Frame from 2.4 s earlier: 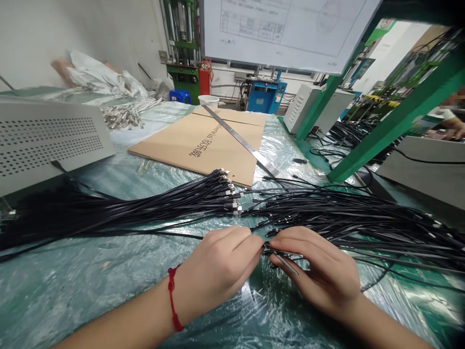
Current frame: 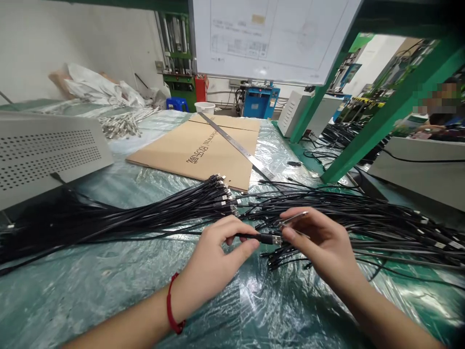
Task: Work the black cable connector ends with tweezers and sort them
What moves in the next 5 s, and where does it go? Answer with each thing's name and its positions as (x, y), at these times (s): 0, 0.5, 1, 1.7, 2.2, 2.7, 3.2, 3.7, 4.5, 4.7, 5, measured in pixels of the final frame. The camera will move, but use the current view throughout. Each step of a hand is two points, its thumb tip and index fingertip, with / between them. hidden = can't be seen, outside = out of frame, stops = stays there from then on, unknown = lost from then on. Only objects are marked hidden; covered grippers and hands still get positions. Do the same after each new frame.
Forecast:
small metal clipper-style tweezers: (291, 219) (277, 258) (275, 262) (277, 229) (277, 263) (274, 261) (274, 236) (276, 239) (289, 219) (293, 213) (296, 208)
black cable with connectors: hidden hidden hidden hidden hidden hidden hidden hidden hidden (111, 255) (126, 257)
left hand: (255, 242)/(261, 239) (250, 248)/(259, 249) (250, 251)/(259, 253) (255, 248)/(265, 239) (254, 248)/(257, 246) (252, 248)/(256, 251) (256, 249)/(260, 243) (256, 249)/(262, 243) (218, 210)/(219, 213) (229, 215)/(232, 216) (249, 236)/(255, 234)
right hand: (282, 229)/(283, 219) (271, 258)/(268, 245) (269, 259)/(265, 250) (269, 239)/(268, 228) (271, 259)/(268, 246) (269, 258)/(264, 249) (266, 242)/(265, 231) (267, 244)/(268, 234) unknown

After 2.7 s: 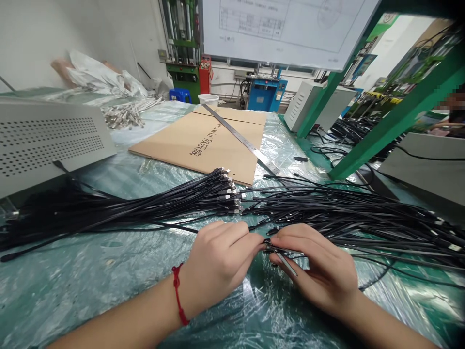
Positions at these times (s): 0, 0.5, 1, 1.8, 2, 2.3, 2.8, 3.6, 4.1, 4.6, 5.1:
small metal clipper-style tweezers: (282, 258) (282, 232) (283, 235) (298, 215) (302, 209) (306, 204) (293, 251) (282, 257) (287, 227) (284, 258) (281, 259)
black cable with connectors: hidden hidden hidden hidden (114, 245) (129, 248) (151, 239) stops
left hand: (258, 243)/(262, 247) (263, 244)/(267, 239) (262, 245)/(269, 238) (222, 204)/(223, 206) (234, 208)/(236, 210) (255, 231)/(262, 229) (261, 245)/(270, 240) (262, 247)/(270, 246) (262, 247)/(273, 236) (260, 244)/(268, 242) (258, 244)/(261, 250)
right hand: (276, 254)/(272, 245) (273, 237)/(272, 226) (274, 240)/(275, 229) unknown

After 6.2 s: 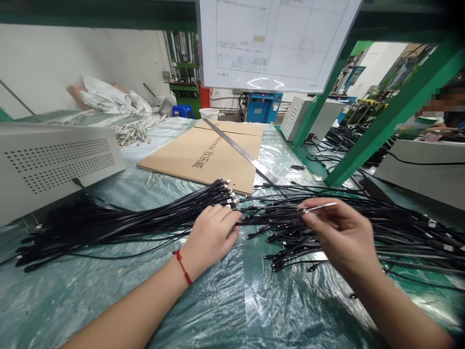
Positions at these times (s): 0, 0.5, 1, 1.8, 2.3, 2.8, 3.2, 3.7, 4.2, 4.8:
small metal clipper-style tweezers: (317, 207) (451, 194) (395, 208) (299, 232) (283, 260) (282, 257) (282, 241) (286, 260) (280, 261) (282, 235)
black cable with connectors: (178, 238) (328, 191) hidden hidden hidden hidden hidden hidden hidden hidden
black cable with connectors: hidden hidden (119, 244) (157, 253) stops
left hand: (237, 225)/(241, 222) (226, 219)/(228, 217) (219, 216)/(220, 222) (258, 246)/(265, 237) (259, 251)/(264, 250) (258, 251)/(264, 250) (260, 252)/(267, 246) (256, 250)/(265, 246) (256, 250)/(264, 248) (259, 251)/(265, 244)
right hand: (303, 214)/(305, 207) (457, 156)/(449, 188) unknown

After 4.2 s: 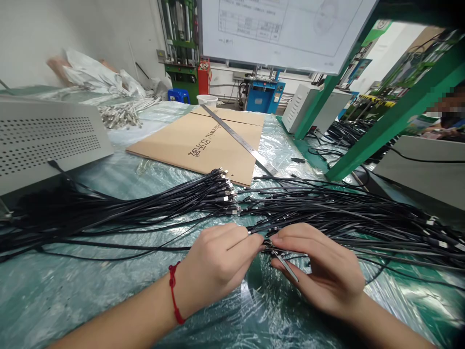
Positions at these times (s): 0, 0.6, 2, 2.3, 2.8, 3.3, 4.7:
small metal clipper-style tweezers: (283, 260) (285, 230) hidden (279, 236) (278, 241) (295, 240) (285, 230)
black cable with connectors: hidden hidden (113, 235) (119, 233) (131, 231) (136, 244) (137, 246)
left hand: (256, 246)/(264, 244) (259, 248)/(266, 240) (225, 217)/(234, 216) (232, 226)/(241, 226) (247, 234)/(258, 231) (256, 242)/(263, 240) (257, 246)/(267, 242)
right hand: (279, 258)/(274, 246) (277, 238)/(276, 227) unknown

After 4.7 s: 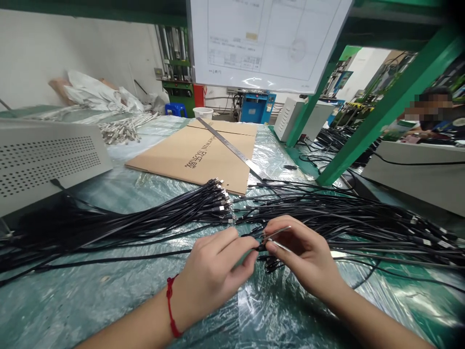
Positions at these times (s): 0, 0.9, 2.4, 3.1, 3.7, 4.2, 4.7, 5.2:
small metal clipper-style tweezers: (275, 236) (277, 265) (401, 184) (271, 236) (283, 272) (279, 270) (278, 267) (281, 245)
black cable with connectors: (138, 257) (139, 260) (306, 177) hidden hidden hidden hidden hidden
left hand: (250, 252)/(259, 247) (251, 255)/(258, 253) (218, 209)/(219, 196) (253, 262)/(264, 253) (253, 260)/(258, 256) (253, 258)/(259, 255) (252, 257)/(259, 256) (256, 257)/(258, 248)
right hand: (268, 243)/(267, 233) (270, 265)/(266, 256) (417, 164)/(404, 161) (267, 242)/(263, 235) (272, 267)/(270, 257) (270, 265)/(266, 257) (268, 264)/(262, 258) (267, 246)/(269, 236)

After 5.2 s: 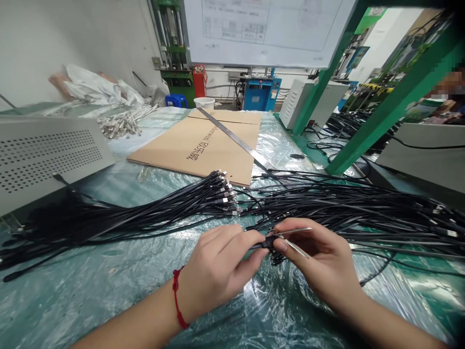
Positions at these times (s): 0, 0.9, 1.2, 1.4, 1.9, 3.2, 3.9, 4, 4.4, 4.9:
small metal clipper-style tweezers: (290, 238) outside (410, 177) (372, 169) (283, 215) (286, 271) (284, 224) (280, 225) (288, 267) (283, 266)
black cable with connectors: (167, 232) (356, 173) hidden hidden hidden hidden hidden hidden hidden hidden
black cable with connectors: hidden hidden hidden (113, 236) (142, 238) (179, 229) stops
left hand: (263, 251)/(264, 242) (216, 214)/(220, 211) (215, 215)/(215, 214) (215, 215)/(215, 218) (247, 228)/(251, 230) (264, 260)/(265, 268) (261, 254)/(273, 245) (261, 254)/(271, 248) (258, 251)/(268, 248) (253, 251)/(265, 252)
right hand: (274, 240)/(276, 230) outside unknown

